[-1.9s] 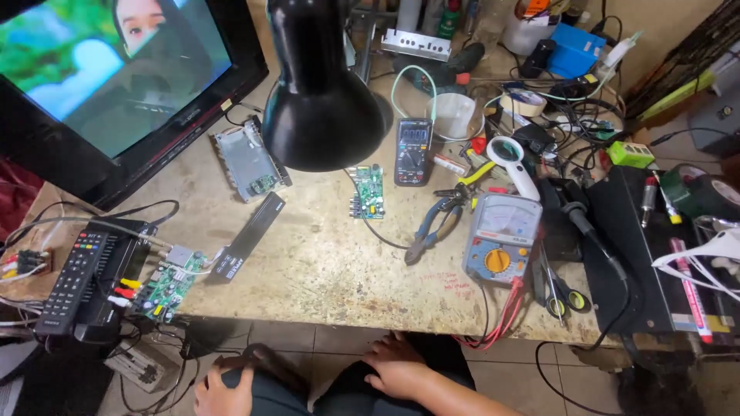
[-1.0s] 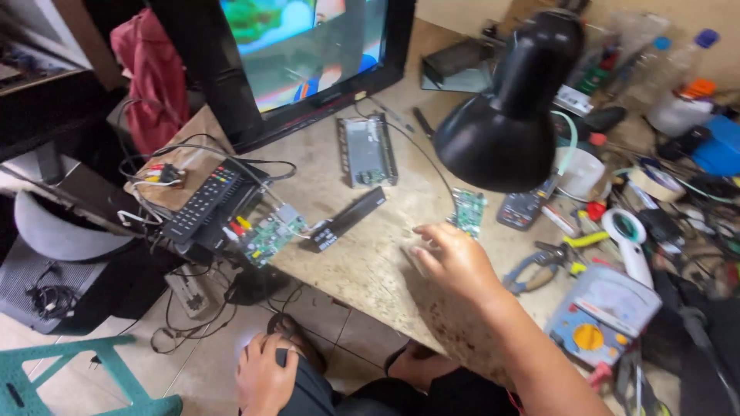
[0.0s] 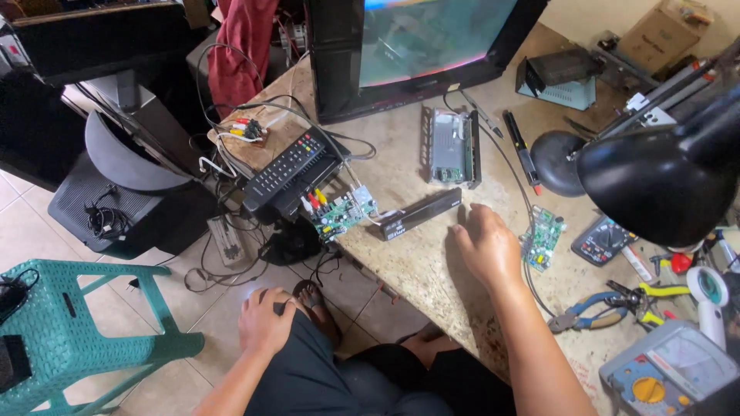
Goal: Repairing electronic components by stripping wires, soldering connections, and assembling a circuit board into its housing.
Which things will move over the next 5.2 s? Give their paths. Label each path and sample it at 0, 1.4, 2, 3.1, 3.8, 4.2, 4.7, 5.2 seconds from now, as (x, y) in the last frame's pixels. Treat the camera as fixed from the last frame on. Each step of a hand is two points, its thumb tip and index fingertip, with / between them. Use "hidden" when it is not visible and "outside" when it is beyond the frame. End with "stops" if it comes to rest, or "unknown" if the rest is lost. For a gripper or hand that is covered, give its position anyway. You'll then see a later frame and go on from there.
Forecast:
open metal set-top box housing: (451, 147) (451, 147) (451, 147) (451, 147) (451, 147) (452, 147) (504, 157) (479, 282)
left hand: (291, 301)/(283, 291) (289, 306)/(280, 292) (267, 319)/(257, 305) (274, 228)/(260, 201) (282, 222)/(262, 200) (279, 264)/(250, 250) (290, 304)/(270, 289) (435, 339)/(433, 320)
right hand: (457, 226)/(472, 207) (463, 228)/(474, 215) (465, 225)/(474, 214) (461, 230)/(470, 217) (471, 219)/(475, 214) (474, 159)/(475, 164) (525, 174)/(536, 180) (504, 312)/(511, 300)

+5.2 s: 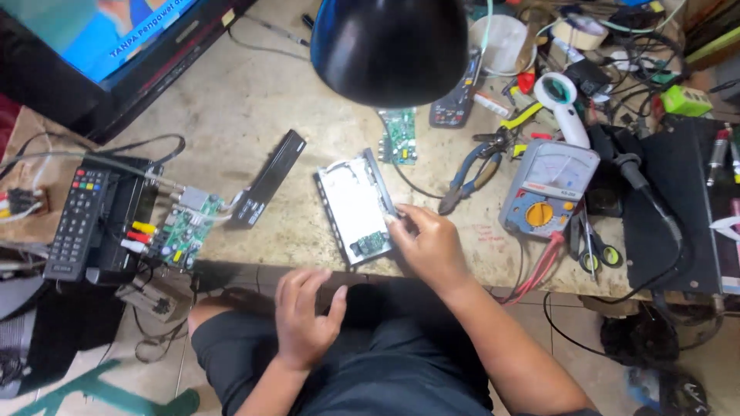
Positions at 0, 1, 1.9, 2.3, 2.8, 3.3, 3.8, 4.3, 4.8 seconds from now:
open metal set-top box housing: (358, 209) (356, 199) (361, 230) stops
short thin white wire: hidden hidden hidden hidden hidden hidden (389, 227) (336, 280) (379, 392)
left hand: (340, 289)/(328, 274) (360, 257)/(339, 230) outside outside outside outside outside outside (364, 375)/(367, 360)
right hand: (392, 223)/(396, 206) (410, 237)/(410, 223) (421, 241)/(418, 231) (427, 221)/(433, 233) (435, 284)/(426, 294) (360, 313)/(368, 306) (389, 233)/(394, 230) (345, 288)/(345, 288) (395, 399)/(386, 401)

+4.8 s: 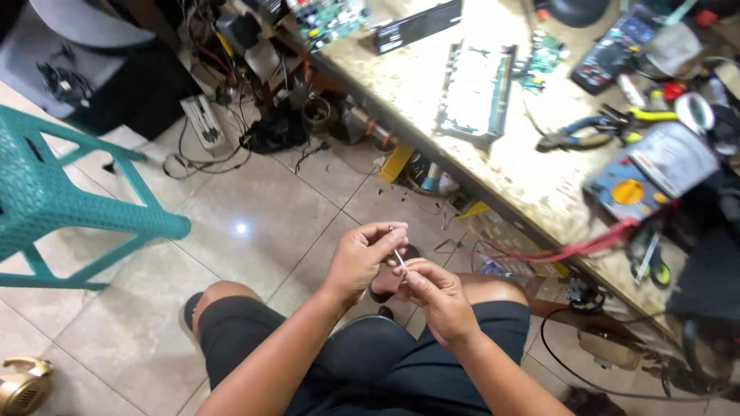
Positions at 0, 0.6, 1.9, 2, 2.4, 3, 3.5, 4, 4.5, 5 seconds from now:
short thin white wire: (400, 259) (452, 319) (479, 181) (470, 187) (457, 212) (473, 173) (456, 174) (441, 195) (431, 197) (422, 201)
left hand: (401, 232)/(407, 226) (459, 282)/(456, 269) (486, 176)/(494, 170) (476, 183)/(487, 181) (461, 214)/(468, 207) (477, 172)/(476, 170) (461, 175)/(456, 170) (447, 196)/(439, 191) (437, 200)/(429, 192) (429, 194)/(426, 191)
right hand: (410, 275)/(399, 274) (455, 333)/(456, 320) (483, 184)/(475, 190) (474, 192)/(468, 198) (463, 213)/(462, 218) (480, 175)/(474, 183) (462, 175)/(453, 184) (446, 197)/(436, 203) (437, 198)/(427, 207) (430, 210)/(423, 214)

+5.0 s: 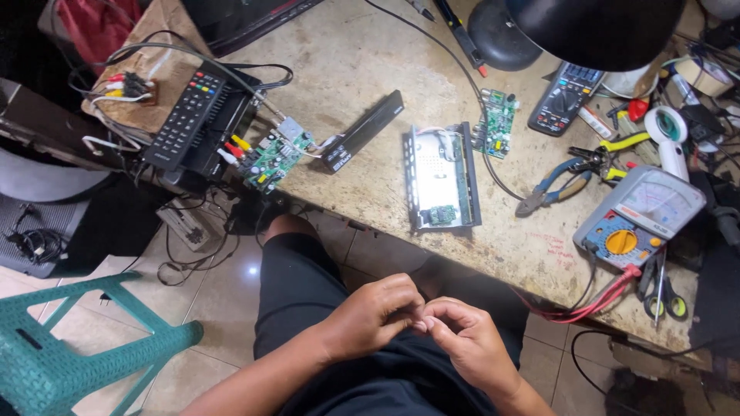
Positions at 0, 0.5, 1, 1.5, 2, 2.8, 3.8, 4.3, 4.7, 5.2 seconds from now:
short thin white wire: (416, 320) (410, 317) (421, 303) (412, 300) (398, 284) (413, 298) (422, 296) (438, 301) (405, 251) (384, 226)
yellow-handled wire stripper: (606, 158) (606, 158) (606, 158) (606, 158) (606, 158) (606, 158) (606, 158) (606, 158) (606, 158) (617, 140)
left hand: (421, 318)/(417, 318) (410, 316)/(409, 318) (422, 302)/(413, 308) (402, 302)/(410, 304) (394, 261)/(388, 265) (406, 276)/(404, 277) (432, 290)/(431, 276) (431, 297)/(430, 302) (407, 252)/(408, 255) (390, 228)/(390, 229)
right hand: (426, 321)/(421, 326) (419, 320)/(411, 322) (427, 303)/(419, 309) (425, 298)/(419, 302) (429, 266)/(421, 266) (442, 287)/(433, 291) (441, 284)/(436, 287) (454, 305)/(453, 310) (617, 166)/(609, 164) (597, 173)/(586, 133)

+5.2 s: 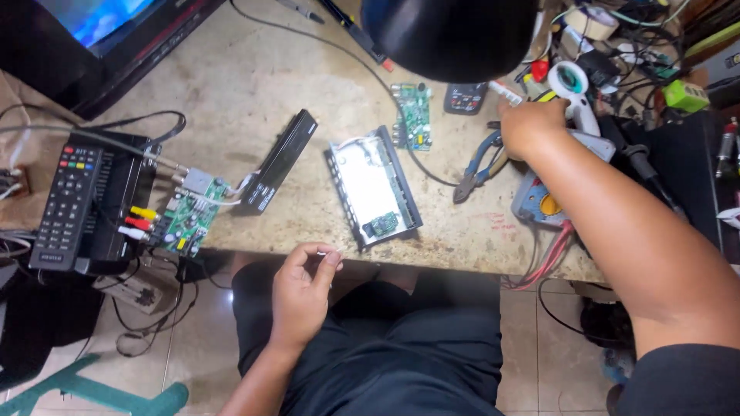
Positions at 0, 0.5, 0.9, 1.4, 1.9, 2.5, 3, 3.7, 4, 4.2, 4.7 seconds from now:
short thin white wire: (328, 253) (328, 255) (332, 256) (356, 268) (366, 275) (368, 283) (372, 287) (426, 332) (427, 337) (420, 336) (389, 272)
yellow-handled wire stripper: (530, 102) (562, 84) (665, 69) (512, 229) (513, 236) (527, 230) (519, 250) (446, 325) (440, 334) (441, 335) (427, 306)
left hand: (336, 254)/(336, 254) (336, 255)/(337, 255) (338, 260)/(338, 258) (360, 271)/(362, 265) (371, 273)/(373, 275) (371, 276)/(381, 275) (376, 284)/(390, 278) (437, 339)/(446, 345) (431, 338)/(443, 341) (427, 334)/(440, 337) (388, 277)/(393, 268)
right hand: (519, 138)/(502, 100) (558, 103)/(552, 87) (686, 63)/(666, 60) (502, 230)/(507, 215) (508, 250)/(489, 220) (504, 233)/(500, 235) (511, 272)/(489, 234) (438, 334)/(419, 331) (451, 364)/(407, 347) (462, 370)/(407, 348) (429, 320)/(392, 310)

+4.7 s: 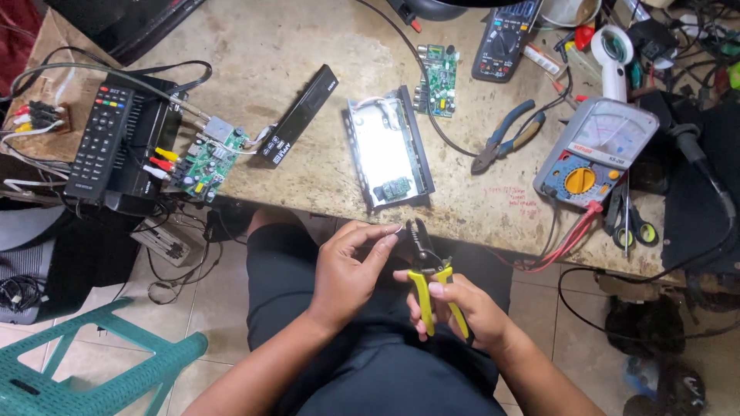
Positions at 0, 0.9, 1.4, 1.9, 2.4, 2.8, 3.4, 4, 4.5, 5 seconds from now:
short thin white wire: (393, 232) (387, 239) (389, 247) (392, 245) (396, 249) (394, 251) (394, 249) (384, 252) (363, 253) (380, 243)
yellow-handled wire stripper: (431, 274) (424, 288) (425, 287) (424, 287) (422, 286) (421, 287) (423, 287) (423, 280) (433, 280) (426, 279)
left hand: (392, 238)/(398, 230) (392, 241)/(397, 241) (391, 248)/(394, 250) (391, 248)/(396, 242) (393, 252)/(398, 245) (393, 252)/(398, 247) (392, 251)/(396, 244) (387, 252)/(394, 265) (390, 251)/(350, 271) (375, 243)/(386, 242)
right hand: (431, 287)/(396, 275) (437, 305)/(387, 301) (426, 305)/(390, 290) (420, 305)/(395, 283) (411, 301)/(405, 317) (412, 302)/(411, 316) (413, 301)/(403, 294) (414, 299)/(413, 263) (422, 300)/(417, 266) (416, 299)/(403, 271)

